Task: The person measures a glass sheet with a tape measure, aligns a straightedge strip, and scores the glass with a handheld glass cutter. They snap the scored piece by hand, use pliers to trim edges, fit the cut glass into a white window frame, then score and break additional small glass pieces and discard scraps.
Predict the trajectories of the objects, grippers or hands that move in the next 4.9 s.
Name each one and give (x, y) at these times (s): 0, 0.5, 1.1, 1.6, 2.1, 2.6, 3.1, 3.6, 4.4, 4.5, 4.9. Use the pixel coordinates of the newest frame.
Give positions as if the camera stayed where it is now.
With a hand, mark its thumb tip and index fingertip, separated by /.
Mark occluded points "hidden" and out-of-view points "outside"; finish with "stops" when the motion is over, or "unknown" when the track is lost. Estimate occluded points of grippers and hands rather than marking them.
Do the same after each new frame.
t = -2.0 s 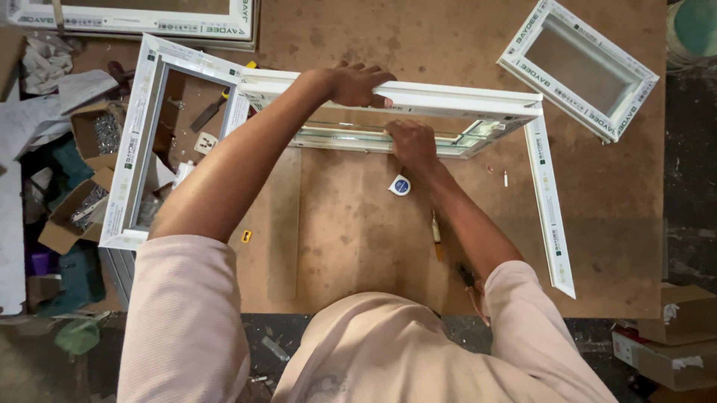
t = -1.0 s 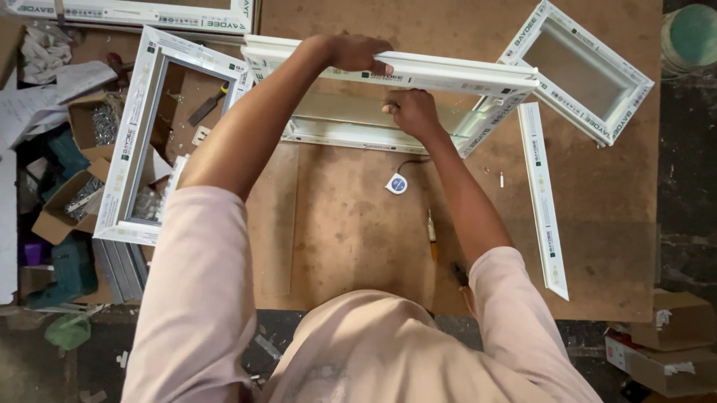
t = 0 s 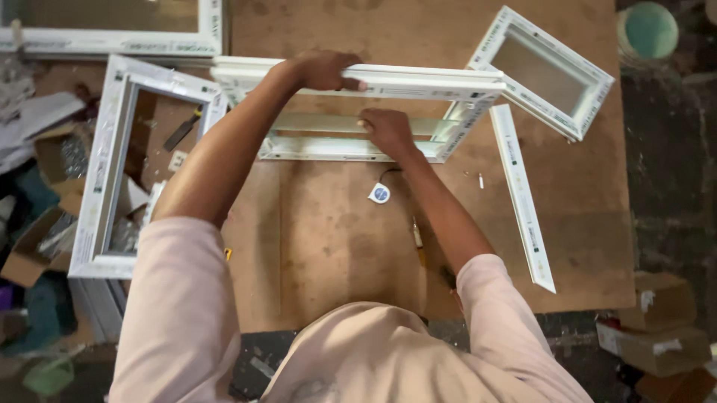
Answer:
white window frame with glass slats: (356, 110) (358, 105) (359, 101) (362, 105) (370, 131) (285, 172) (265, 178) (239, 199) stops
blue and white tape measure: (380, 194) (380, 194) (380, 194) hidden hidden hidden (381, 267) (349, 286) (236, 326) (190, 311) (95, 265)
left hand: (364, 90)/(361, 68) (359, 91)/(357, 60) (359, 94)/(358, 60) (344, 93)/(357, 63) (347, 124)/(358, 103) (268, 165)/(248, 140) (231, 181)/(213, 171) (318, 264)/(322, 258) (243, 329)/(239, 313) (204, 315)/(202, 300) (113, 266)/(120, 258)
right hand: (357, 122)/(358, 114) (361, 187)/(374, 159) (370, 126)/(369, 107) (363, 166)/(364, 150) (359, 210)/(358, 189) (377, 257)/(372, 237) (373, 269)/(382, 256) (351, 293)/(355, 273) (270, 318)/(270, 311) (281, 289)/(280, 292) (260, 253)/(263, 251)

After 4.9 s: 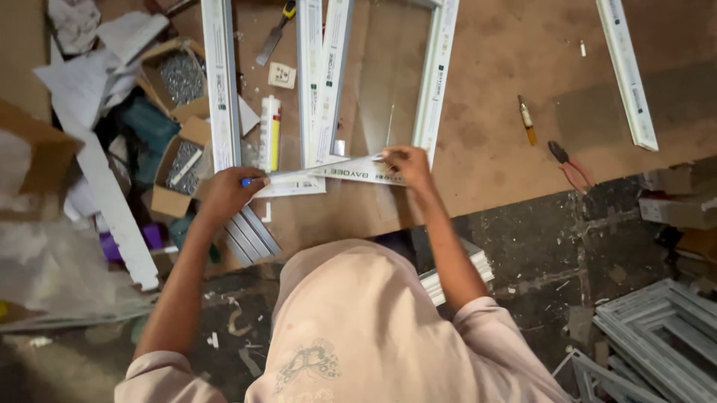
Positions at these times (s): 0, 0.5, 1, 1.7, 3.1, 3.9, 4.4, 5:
blue and white tape measure: (247, 182) (248, 144) (249, 150) (261, 148) (262, 148) (255, 146) stops
left hand: (264, 181)/(262, 175) (262, 147)/(253, 148) (264, 152)/(257, 152) (272, 149)/(265, 150) (273, 151)/(267, 152) (267, 151)/(253, 151) (260, 151)/(252, 147) (266, 154)/(259, 151)
right hand: (384, 154)/(383, 153) (411, 191)/(406, 194) (402, 214)/(396, 216) (398, 216)/(395, 216) (377, 186)/(376, 180) (379, 195)/(381, 192) (403, 209)/(403, 206) (317, 194)/(330, 168)

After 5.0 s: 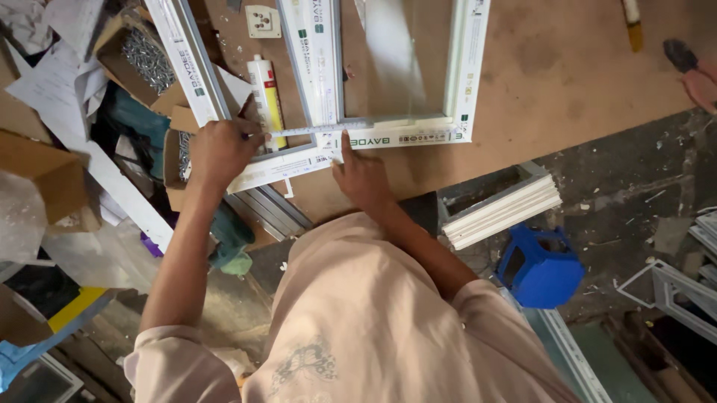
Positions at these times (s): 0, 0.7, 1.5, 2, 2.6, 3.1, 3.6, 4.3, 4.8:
blue and white tape measure: (245, 138) (247, 143) (253, 141) (250, 141) (247, 140) (245, 139) (245, 138) (213, 128) (386, 202)
left hand: (265, 138)/(257, 133) (261, 140)/(258, 142) (268, 139)/(261, 137) (268, 140)/(262, 139) (265, 139)/(255, 133) (266, 138)/(255, 133) (265, 138)/(256, 133) (231, 128)/(226, 125) (399, 182)/(401, 180)
right hand: (335, 165)/(345, 132) (347, 158)/(361, 127) (347, 160)/(361, 128) (341, 161)/(346, 130) (339, 162)/(343, 129) (341, 162)/(342, 129) (341, 162)/(343, 130) (411, 202)/(418, 179) (482, 202)/(494, 185)

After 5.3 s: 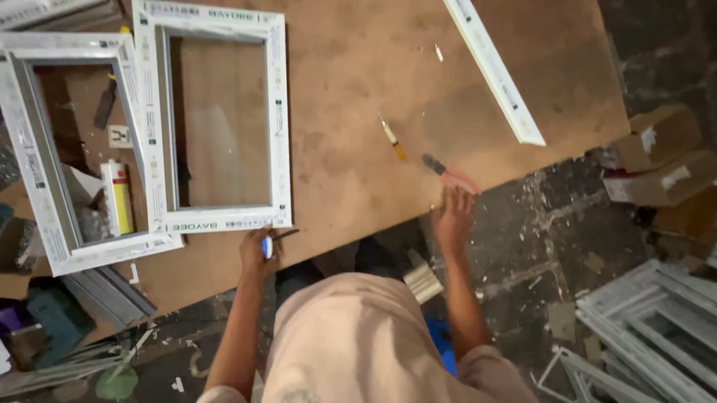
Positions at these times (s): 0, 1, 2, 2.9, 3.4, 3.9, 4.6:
white window frame with glass slats: (216, 119) (224, 117) (199, 46) (193, 38) stops
blue and white tape measure: (268, 245) (194, 243) (191, 177) (229, 199) (254, 134) (268, 79) (268, 79)
red-handled pliers: (449, 175) (386, 153) (330, 120) (330, 120) (366, 151) (382, 116) (398, 132)
yellow-handled glass cutter: (392, 138) (392, 138) (392, 138) (392, 138) (392, 138) (392, 138) (323, 142)
clear glass strip: hidden hidden (237, 160) (237, 160) (237, 160) (237, 160) (294, 159)
left hand: (268, 222)/(269, 223) (173, 209)/(189, 214) (161, 145)/(171, 148) (222, 181)/(212, 173) (247, 129)/(206, 103) (279, 210)/(246, 205) (297, 176)/(264, 162)
right hand: (432, 204)/(445, 185) (382, 164)/(395, 153) (244, 63)/(245, 55) (270, 133)/(277, 128) (373, 183)/(388, 159) (373, 136)/(364, 112) (310, 142)/(310, 139)

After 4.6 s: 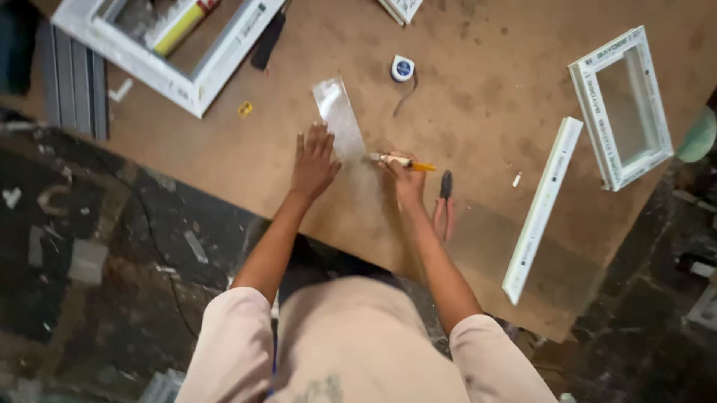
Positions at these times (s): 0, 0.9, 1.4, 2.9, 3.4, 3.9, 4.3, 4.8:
yellow-handled glass cutter: (401, 162) (345, 119) (346, 118) (373, 194) (389, 214) (391, 249) (417, 264) (406, 285)
clear glass strip: (345, 137) (355, 158) (355, 158) (355, 158) (355, 158) (355, 158) (355, 158) (351, 189)
left hand: (348, 159)/(336, 123) (329, 123)/(320, 91) (326, 118)/(322, 91) unknown
right hand: (389, 150)/(389, 146) (339, 103)/(344, 91) (341, 100)/(345, 90) (366, 191)/(359, 177) (382, 213)/(377, 201) (385, 244)/(383, 233) (411, 258)/(407, 249) (405, 269)/(389, 276)

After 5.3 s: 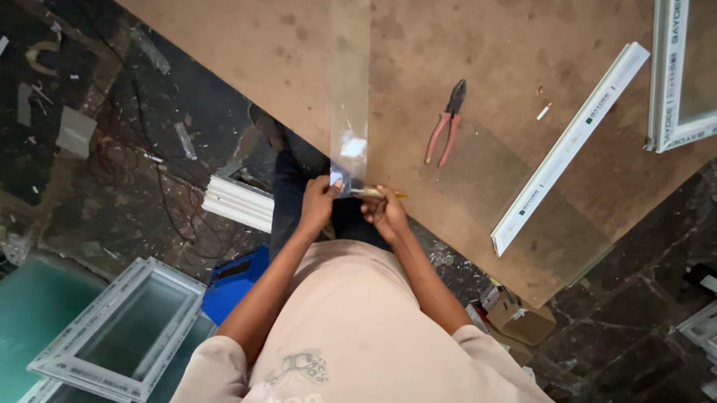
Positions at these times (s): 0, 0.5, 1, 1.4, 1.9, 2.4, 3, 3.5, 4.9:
yellow-handled glass cutter: (376, 193) (409, 124) (409, 124) (409, 124) (409, 124) (409, 124) (409, 124) (404, 115) (385, 105)
clear glass strip: (350, 95) (355, 85) (353, 93) (351, 93) (355, 86) (351, 83) (360, 50) (361, 50) (336, 71)
left hand: (344, 179)/(337, 186) (352, 158)/(356, 174) (337, 147)/(347, 166) (337, 147)/(343, 166) (336, 146)/(345, 168) (336, 146)/(339, 164) (294, 99)/(280, 91) (336, 133)/(278, 141) (291, 147)/(298, 152)
right hand: (379, 176)/(361, 178) (374, 151)/(368, 155) (356, 162)/(351, 169) (352, 162)/(347, 170) (354, 162)/(349, 165) (353, 159)/(350, 158) (346, 112)/(358, 110) (396, 99)/(401, 113) (384, 88)/(372, 99)

